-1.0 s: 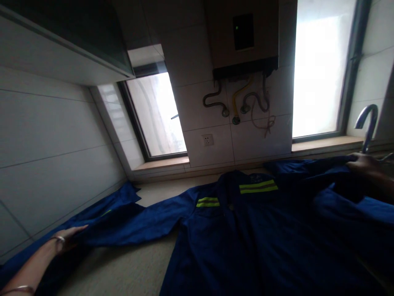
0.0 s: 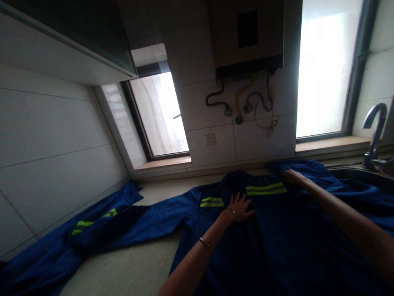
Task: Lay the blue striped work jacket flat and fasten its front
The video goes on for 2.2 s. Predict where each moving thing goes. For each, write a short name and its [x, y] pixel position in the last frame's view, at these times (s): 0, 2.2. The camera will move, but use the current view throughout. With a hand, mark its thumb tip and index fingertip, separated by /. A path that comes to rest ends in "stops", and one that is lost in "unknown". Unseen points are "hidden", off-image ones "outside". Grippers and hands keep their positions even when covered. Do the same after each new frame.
left hand: [256, 213]/[252, 201] [221, 197]/[220, 194]
right hand: [286, 177]/[283, 176] [237, 175]/[237, 174]

